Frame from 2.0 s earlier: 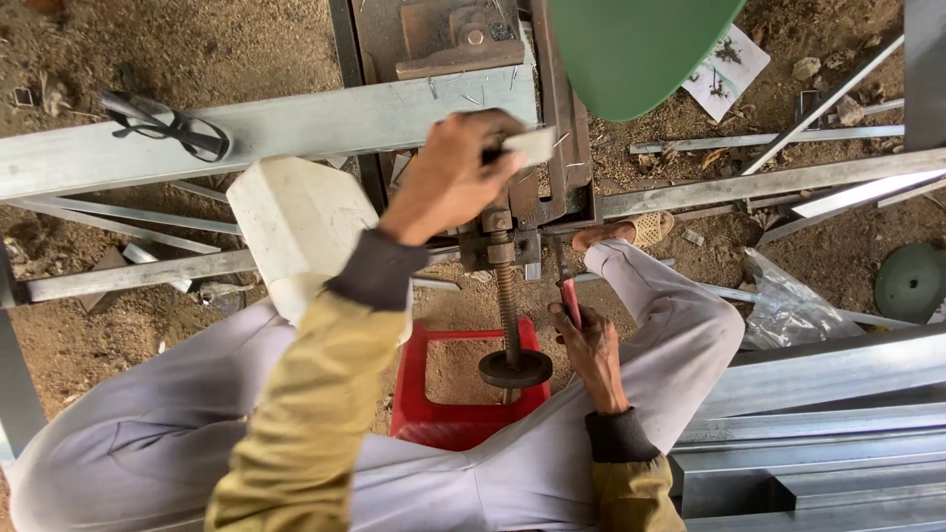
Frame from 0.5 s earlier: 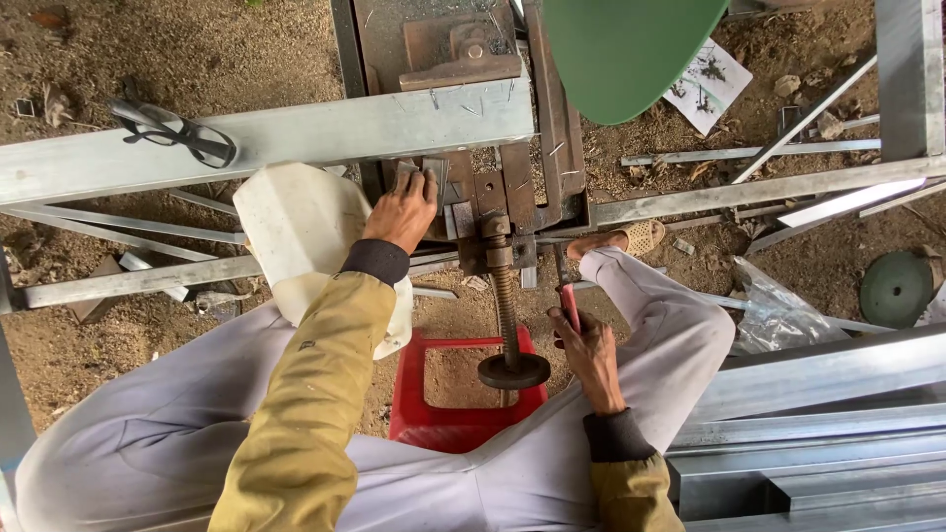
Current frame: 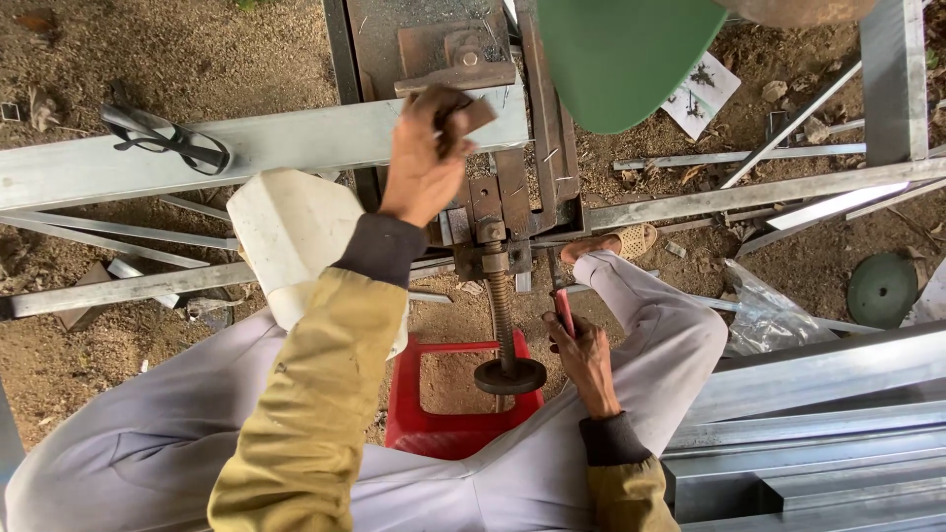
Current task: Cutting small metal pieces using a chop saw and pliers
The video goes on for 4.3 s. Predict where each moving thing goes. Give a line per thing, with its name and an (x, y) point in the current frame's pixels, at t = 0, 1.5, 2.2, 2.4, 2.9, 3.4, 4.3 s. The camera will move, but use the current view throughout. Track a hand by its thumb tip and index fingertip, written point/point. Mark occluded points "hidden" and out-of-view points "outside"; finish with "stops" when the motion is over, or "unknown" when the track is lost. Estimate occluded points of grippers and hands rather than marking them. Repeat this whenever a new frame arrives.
small flat metal piece: (471, 117) (556, 120) (547, 85) (553, 73) (503, 108) (524, 90) (536, 105)
left hand: (461, 133)/(475, 110) (542, 135)/(545, 115) (539, 92)/(539, 91) (551, 90)/(560, 79) (511, 114)/(508, 109) (512, 90)/(517, 87) (538, 100)/(555, 81)

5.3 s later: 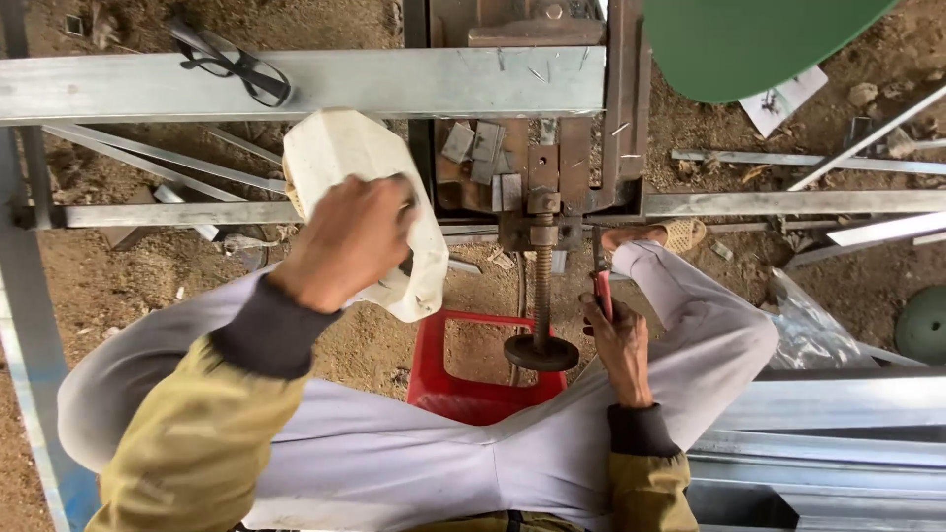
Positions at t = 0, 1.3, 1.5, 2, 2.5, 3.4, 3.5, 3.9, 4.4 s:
small flat metal piece: hidden (633, 46) (657, 34) outside (644, 49) (579, 9) (587, 12) (585, 3) outside
left hand: (408, 224)/(405, 228) (620, 63)/(604, 21) (659, 36)/(659, 29) outside (635, 57)/(648, 45) (586, 38)/outside (588, 47)/outside outside outside

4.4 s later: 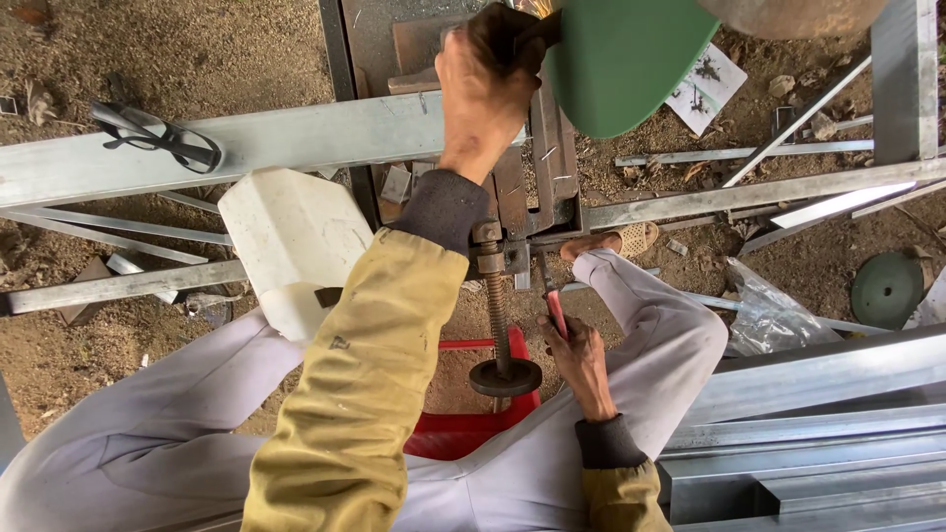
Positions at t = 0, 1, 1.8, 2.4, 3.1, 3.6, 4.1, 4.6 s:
red-handled pliers: (553, 301) (553, 302) (553, 300) (565, 292) (552, 174) (548, 181) stops
small flat metal piece: (544, 30) (514, 103) (494, 208) (381, 220) hidden hidden hidden hidden
small flat metal piece: hidden hidden hidden hidden (426, 172) (423, 156) (507, 147) (502, 152)
left hand: (532, 41)/(546, 38) (511, 112)/(508, 102) (489, 213)/(496, 203) (389, 247)/(394, 249) (437, 195)/(426, 175) (420, 148)/(426, 147) (478, 151)/(491, 131) (525, 157)/(524, 146)
right hand: (543, 322)/(557, 347) (543, 322)/(560, 347) (542, 319)/(548, 337) (543, 304)/(547, 319) (521, 211)/(552, 189) (527, 220)/(542, 201) (490, 168)/(489, 148) (513, 181)/(523, 153)

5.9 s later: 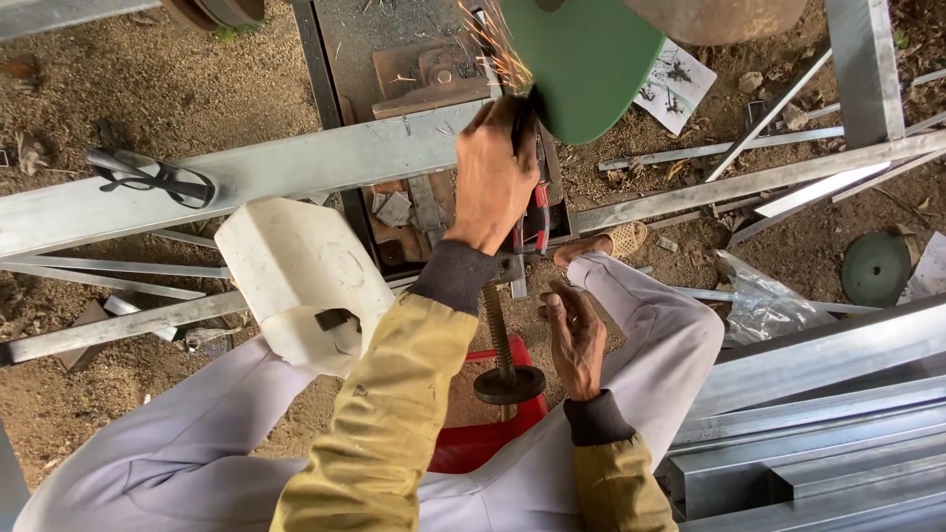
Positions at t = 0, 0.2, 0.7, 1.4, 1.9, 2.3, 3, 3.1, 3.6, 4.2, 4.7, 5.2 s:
small flat metal piece: (525, 109) (486, 125) (500, 92) (524, 77) (506, 111) (516, 150) hidden hidden hidden hidden hidden hidden
small flat metal piece: (563, 294) (564, 293) (564, 292) (561, 291) (561, 292) (562, 294) (395, 205) (392, 203) (380, 214) (459, 184) (507, 87) (520, 42)
left hand: (517, 127)/(535, 102) (499, 142)/(493, 136) (493, 105)/(496, 113) (513, 101)/(528, 77) (496, 122)/(503, 103) (508, 145)/(510, 137) (290, 317)/(294, 307) (285, 322)/(295, 316) (330, 270)/(322, 239) (453, 188)/(453, 184) (491, 103)/(513, 85) (488, 88)/(522, 82)
right hand: (552, 298)/(548, 282) (555, 298)/(546, 288) (552, 301)/(543, 295) (549, 300)/(540, 296) (546, 300)/(540, 293) (546, 294)/(544, 291) (398, 216)/(396, 199) (400, 221)/(393, 183) (386, 228)/(392, 228) (462, 283)/(474, 255) (538, 328)/(540, 318) (531, 324)/(533, 315)

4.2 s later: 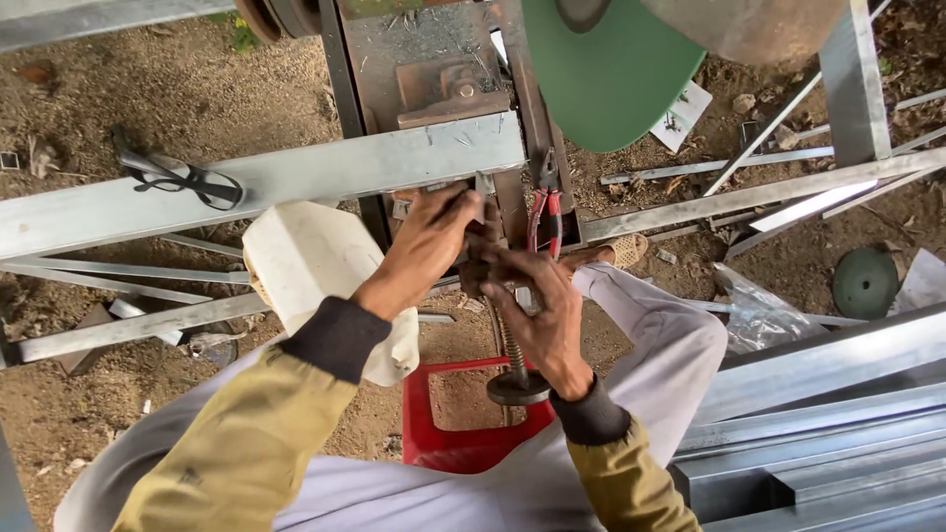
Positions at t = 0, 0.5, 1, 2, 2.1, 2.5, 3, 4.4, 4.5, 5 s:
small flat metal piece: (485, 192) (532, 104) (546, 63) (520, 130) (523, 122) (520, 179) hidden hidden hidden hidden
small flat metal piece: hidden hidden hidden hidden hidden hidden (420, 219) (466, 156) (486, 153) (544, 103)
left hand: (483, 195)/(477, 193) (516, 118)/(537, 102) (514, 104)/(547, 99) (511, 144)/(512, 136) (517, 136)/(514, 124) (514, 191)/(516, 175) (372, 304)/(361, 317) (458, 164)/(456, 137) (480, 151)/(476, 124) (532, 107)/(535, 110)
right hand: (489, 285)/(501, 259) (556, 331)/(556, 323) (549, 328)/(549, 320) (555, 325)/(553, 320) (551, 324)/(550, 319) (551, 325)/(549, 320) (548, 320)/(547, 320) (544, 321)/(542, 319) (544, 321)/(541, 318) (539, 329)/(534, 328)

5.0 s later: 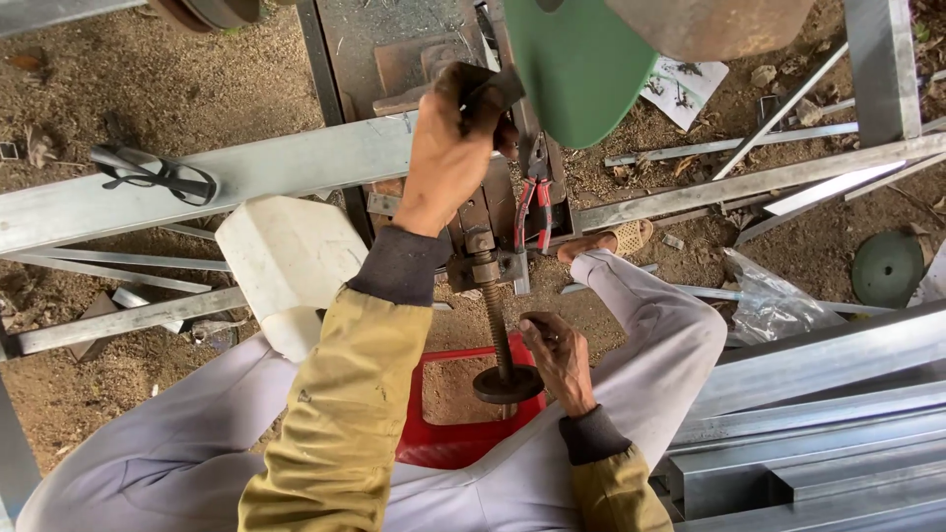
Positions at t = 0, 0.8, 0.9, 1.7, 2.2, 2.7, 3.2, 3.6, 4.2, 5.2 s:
small flat metal piece: (503, 89) (525, 64) (525, 61) (480, 115) (519, 94) (522, 134) (476, 178) (556, 235) (528, 91) (517, 119)
left hand: (499, 91)/(504, 94) (531, 75)/(540, 58) (532, 73)/(539, 50) (499, 121)/(486, 107) (511, 114)/(517, 110) (514, 127)/(521, 110) (487, 196)/(495, 176) (539, 236)/(553, 229) (516, 105)/(521, 89) (503, 125)/(511, 112)
right hand: (523, 324)/(519, 321) (518, 324)/(516, 321) (517, 325)/(514, 320) (520, 328)/(518, 323) (517, 328)/(515, 326) (516, 330)/(515, 328) (534, 313)/(525, 306) (583, 248)/(573, 241) (580, 289)/(571, 283) (576, 288)/(572, 286)

